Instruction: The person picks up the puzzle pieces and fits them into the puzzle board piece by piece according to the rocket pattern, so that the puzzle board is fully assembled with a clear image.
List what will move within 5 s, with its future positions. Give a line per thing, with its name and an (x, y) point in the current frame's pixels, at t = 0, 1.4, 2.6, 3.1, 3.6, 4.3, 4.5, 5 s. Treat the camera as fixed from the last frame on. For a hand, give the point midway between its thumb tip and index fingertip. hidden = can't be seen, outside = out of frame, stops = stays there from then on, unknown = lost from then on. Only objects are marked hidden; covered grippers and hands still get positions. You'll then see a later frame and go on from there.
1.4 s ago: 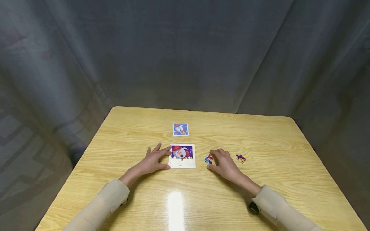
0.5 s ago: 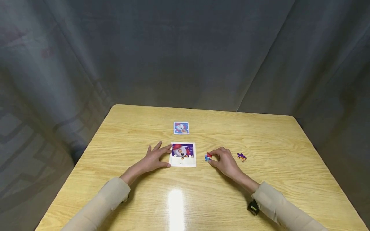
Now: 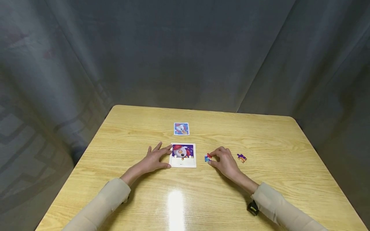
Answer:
blue and red puzzle piece: (208, 158) (204, 159) (191, 153) (185, 156) (181, 159) (176, 161) stops
right hand: (211, 161) (208, 163) (194, 157) (187, 159) (182, 162) (179, 164) stops

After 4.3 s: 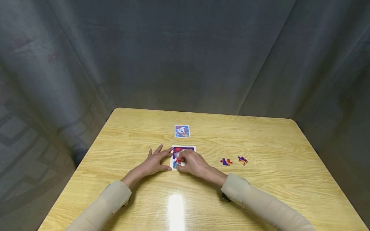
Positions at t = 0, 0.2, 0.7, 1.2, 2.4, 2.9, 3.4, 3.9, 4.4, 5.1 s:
right hand: (180, 166) (179, 167) (178, 166) (178, 166) (175, 166) (180, 163) (213, 155) (229, 163) stops

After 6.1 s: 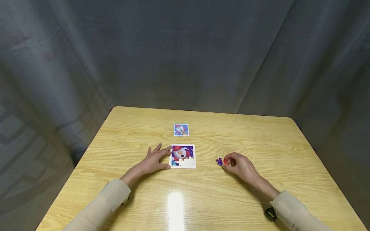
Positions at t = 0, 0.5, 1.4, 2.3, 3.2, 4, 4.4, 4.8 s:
purple and red puzzle piece: (223, 162) (218, 162) (208, 160) (196, 158) (184, 161) stops
right hand: (227, 165) (223, 166) (212, 163) (199, 162) (188, 165) (186, 165) stops

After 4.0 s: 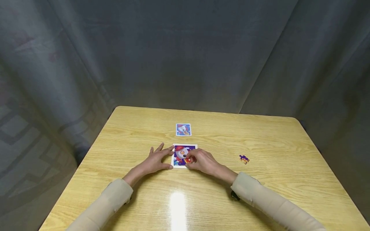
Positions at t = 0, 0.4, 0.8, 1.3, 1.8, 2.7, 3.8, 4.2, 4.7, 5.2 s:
right hand: (188, 165) (188, 164) (190, 162) (215, 158) (245, 160) (244, 162) (244, 161) (244, 162) stops

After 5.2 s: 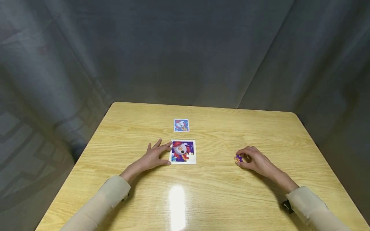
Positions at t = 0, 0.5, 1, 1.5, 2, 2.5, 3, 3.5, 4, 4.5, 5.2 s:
purple and yellow puzzle piece: (239, 158) (235, 159) (227, 156) (214, 152) (205, 151) (196, 153) (191, 155) (190, 156) (189, 157) (189, 157) hidden
right hand: (241, 161) (237, 161) (229, 158) (216, 155) (206, 153) (197, 155) (192, 157) (191, 159) stops

